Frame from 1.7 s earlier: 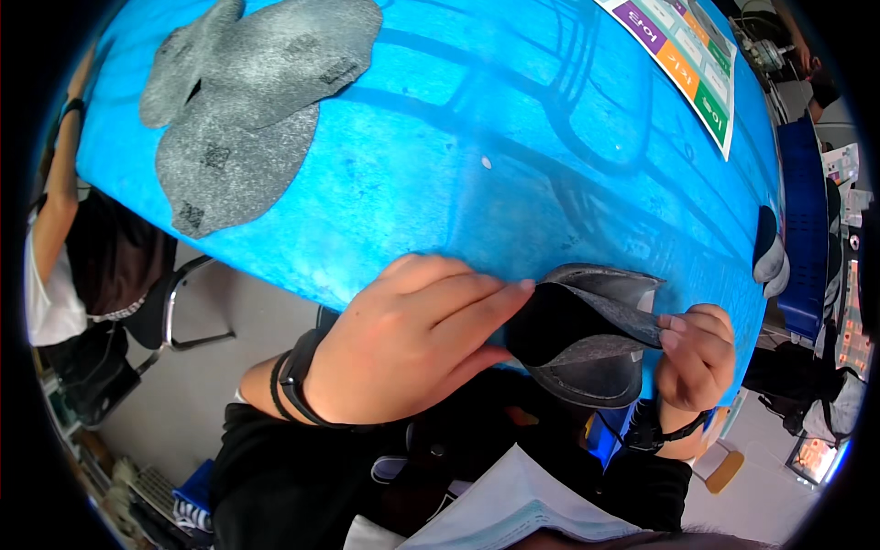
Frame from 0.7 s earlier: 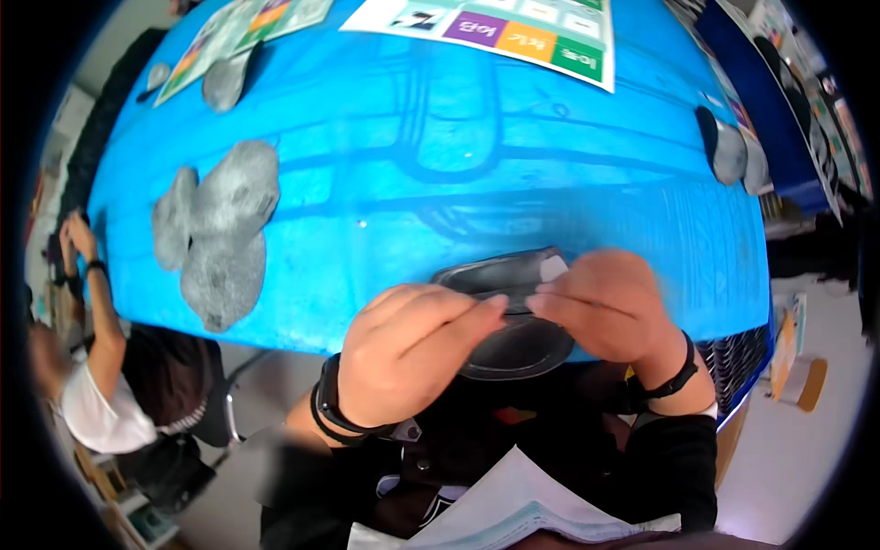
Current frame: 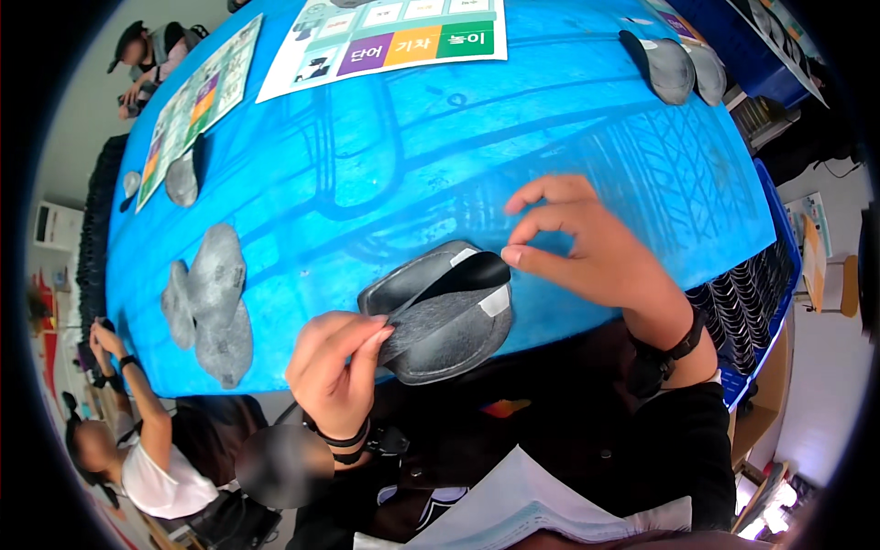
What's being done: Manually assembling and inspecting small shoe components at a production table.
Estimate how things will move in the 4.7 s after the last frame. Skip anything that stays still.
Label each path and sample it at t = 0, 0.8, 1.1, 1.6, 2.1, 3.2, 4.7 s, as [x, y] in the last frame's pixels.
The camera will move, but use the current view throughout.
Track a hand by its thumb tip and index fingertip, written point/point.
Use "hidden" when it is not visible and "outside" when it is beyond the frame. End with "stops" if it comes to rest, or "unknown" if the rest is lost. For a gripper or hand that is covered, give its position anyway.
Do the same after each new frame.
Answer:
black and gray shoe heel component: [440, 313] [442, 321] [443, 325] [450, 317] [403, 367] [503, 421] [537, 523]
left hand: [380, 325]/[371, 318] [403, 358]/[389, 347] [418, 373]/[405, 354] [418, 356]/[404, 338] [287, 350]/[295, 349] [492, 450]/[484, 415] [497, 492]/[529, 491]
right hand: [519, 254]/[524, 243] [532, 278]/[537, 272] [533, 278]/[540, 272] [543, 260]/[546, 253] [575, 178]/[571, 132] [556, 387]/[537, 342] [576, 484]/[551, 497]

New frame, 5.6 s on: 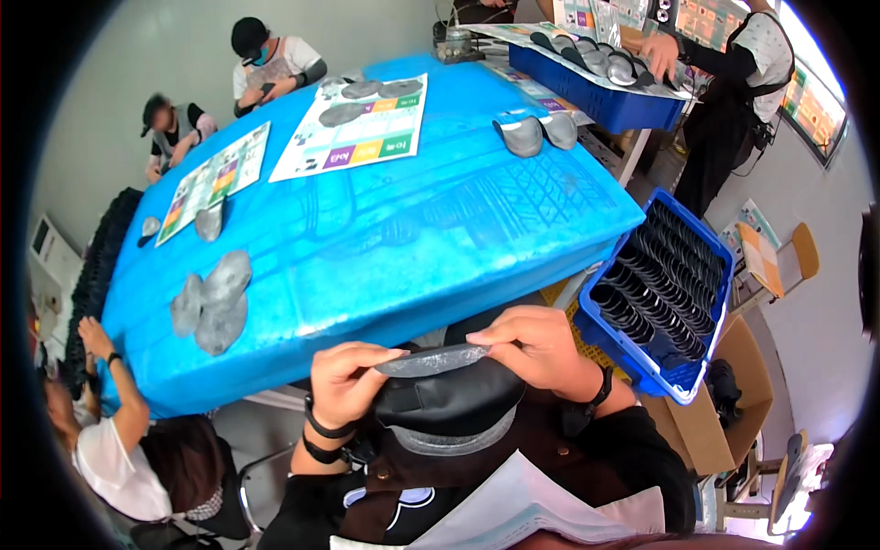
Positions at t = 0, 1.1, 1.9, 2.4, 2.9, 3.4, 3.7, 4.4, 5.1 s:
black and gray shoe heel component: [447, 399] [348, 283] [338, 303] [337, 308] [339, 328] [346, 296] [354, 286] [404, 340] [446, 298]
pair of curved gray heel pieces: hidden [603, 44] [603, 77] [605, 75] [568, 35] [474, 108] [468, 155] stops
left hand: [394, 359]/[394, 350] [314, 280]/[296, 271] [294, 320]/[278, 318] [295, 325]/[280, 323] [294, 327]/[275, 322] [305, 295]/[284, 290] [311, 284]/[290, 278] [347, 312]/[313, 290] [423, 358]/[381, 290]
right hand: [482, 344]/[472, 333] [588, 89]/[591, 82] [615, 70]/[625, 72] [619, 68]/[625, 69] [581, 17]/[584, 16] [488, 84]/[489, 89] [471, 142]/[475, 141] [461, 314]/[446, 258] [460, 274]/[468, 246]

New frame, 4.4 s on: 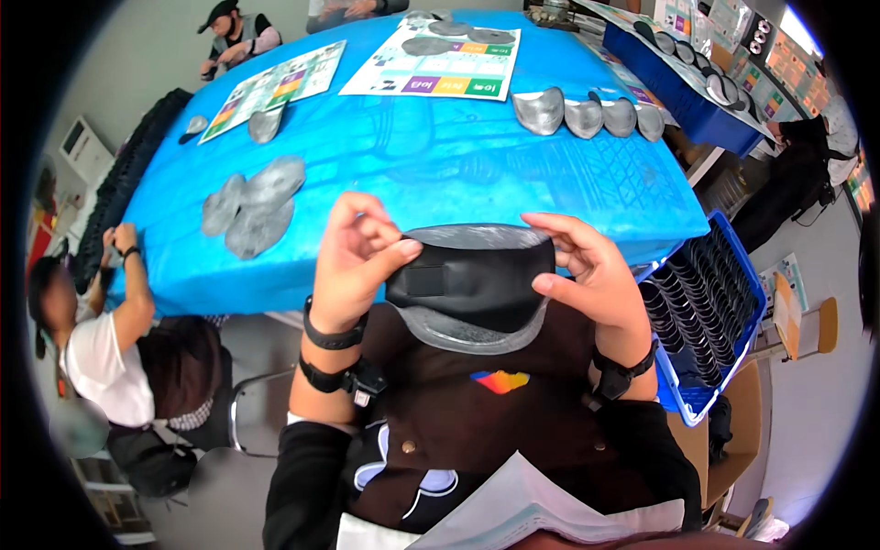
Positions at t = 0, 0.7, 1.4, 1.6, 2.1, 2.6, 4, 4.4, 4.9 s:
black and gray shoe heel component: [470, 285] [521, 255] [480, 324] [481, 358] [492, 365] [492, 374] [503, 371] [502, 366] [494, 327]
left hand: [413, 241]/[381, 210] [480, 308]/[458, 227] [448, 298]/[433, 277] [432, 318]/[417, 312] [459, 326]/[475, 292] [456, 331]/[470, 304] [454, 324]/[445, 327] [439, 316]/[443, 309] [426, 286]/[416, 279]
right hand: [536, 271]/[533, 211] [538, 231]/[551, 206] [515, 294]/[526, 269] [529, 309]/[531, 298] [517, 320]/[499, 287] [520, 328]/[498, 302] [533, 327]/[536, 313] [551, 317]/[560, 297] [561, 272]/[564, 242]

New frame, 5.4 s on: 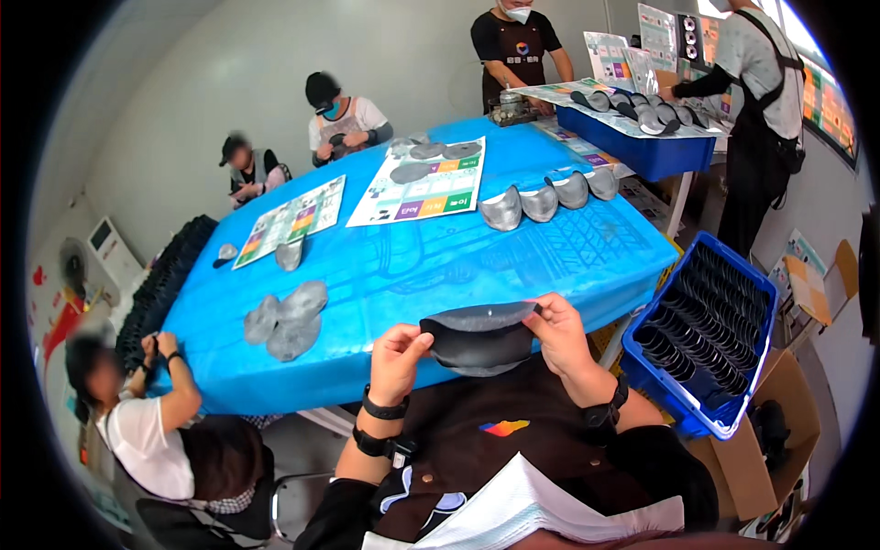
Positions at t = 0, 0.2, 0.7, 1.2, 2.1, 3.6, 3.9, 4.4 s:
black and gray shoe heel component: [478, 338] [488, 322] [577, 265] [579, 263] [564, 248] stops
laminated Korean word train poster: [424, 181] [424, 181] [424, 181] [433, 178] [356, 184] [340, 258] [359, 248] [374, 265]
flat gray oval fabric piece: [410, 172] [410, 172] [410, 172] [421, 164] [318, 168] [230, 352] [231, 352] hidden
flat gray oval fabric piece: [428, 150] [428, 150] [428, 150] [438, 149] [335, 135] [252, 227] [261, 216] [274, 241]
flat gray oval fabric piece: [462, 150] [462, 150] [462, 150] [472, 148] [380, 121] [296, 178] [312, 160] [307, 180]
left hand: [425, 333]/[420, 330] [436, 299]/[431, 300] [394, 195]/[389, 205] [398, 204]/[385, 203] [366, 226]/[348, 232] [202, 347]/[196, 342] [204, 351]/[205, 359] [240, 243]/[230, 244]
right hand: [522, 313]/[522, 295] [519, 317]/[523, 292] [593, 276]/[605, 260] [589, 275]/[610, 244] [411, 220]/[405, 215] [418, 262]/[413, 238] [437, 262]/[434, 234] [465, 272]/[457, 244]

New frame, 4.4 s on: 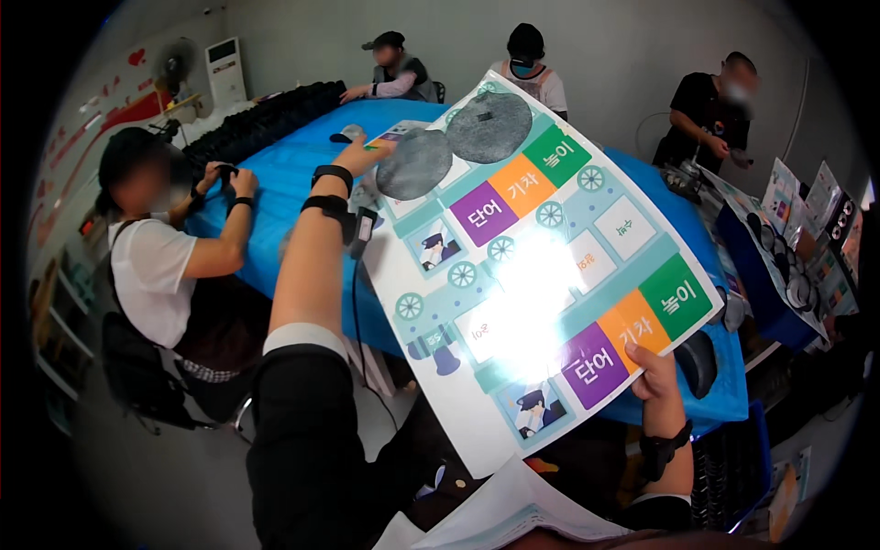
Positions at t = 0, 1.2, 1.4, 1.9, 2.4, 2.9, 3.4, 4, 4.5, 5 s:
laminated Korean word train poster: [529, 268] [566, 266] [622, 264] [644, 267] [791, 344] [808, 365] [792, 404] [793, 437] [791, 429] [761, 435]
flat gray oval fabric piece: [414, 164] [300, 205] [297, 203] [294, 205] [302, 183] [317, 143] stops
flat gray oval fabric piece: [490, 126] [347, 186] [358, 182] stops
left hand: [376, 144]/[361, 137] [279, 182]/[273, 183] [278, 187]/[271, 187] [281, 185]/[278, 181] [358, 133]/[356, 112] [492, 302]/[501, 277] [520, 309]/[524, 303] [474, 238]/[480, 243] [471, 235]/[478, 240] [481, 234]/[488, 240]
right hand: [625, 342]/[625, 307] [657, 355]/[665, 328] [695, 372]/[705, 348] [702, 384]/[715, 361] [759, 434]/[769, 424] [782, 433]/[789, 423] [767, 446]/[773, 441] [773, 466]/[781, 464] [772, 462]/[777, 453] [732, 456]/[733, 454]

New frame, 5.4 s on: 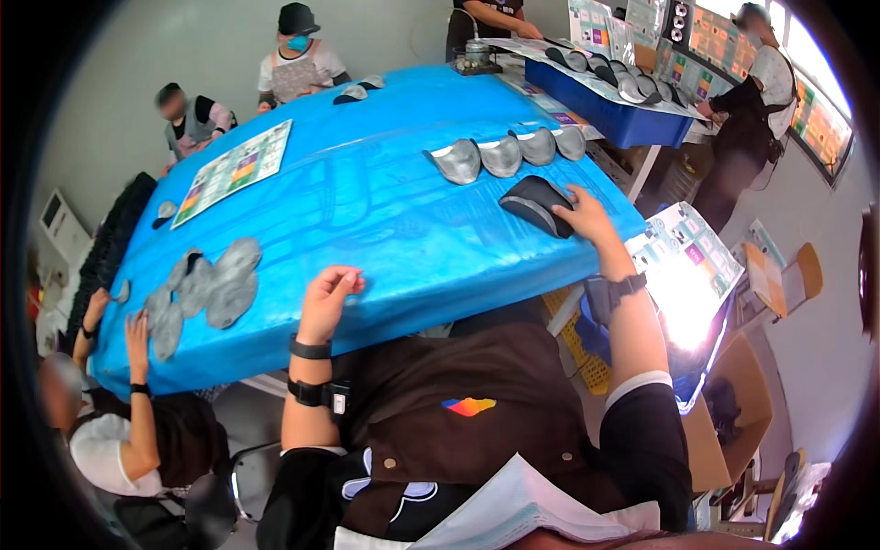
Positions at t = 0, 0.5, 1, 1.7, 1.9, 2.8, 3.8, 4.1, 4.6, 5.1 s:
black and gray shoe heel component: [538, 206] [483, 248] [469, 279] [471, 313] [481, 336] [655, 353] [643, 346] [649, 354] [641, 347] [642, 351]
left hand: [348, 270]/[357, 268] [439, 248]/[440, 211] [410, 266]/[410, 239] [420, 297]/[423, 284] [441, 312]/[437, 312] [420, 283]/[425, 279] stops
right hand: [561, 200]/[569, 182] [528, 259]/[533, 244] [512, 277]/[518, 263] [503, 300]/[499, 278] [521, 319]/[516, 295] [664, 348]/[663, 348] [653, 340]/[654, 340] [647, 348]/[649, 353] stops

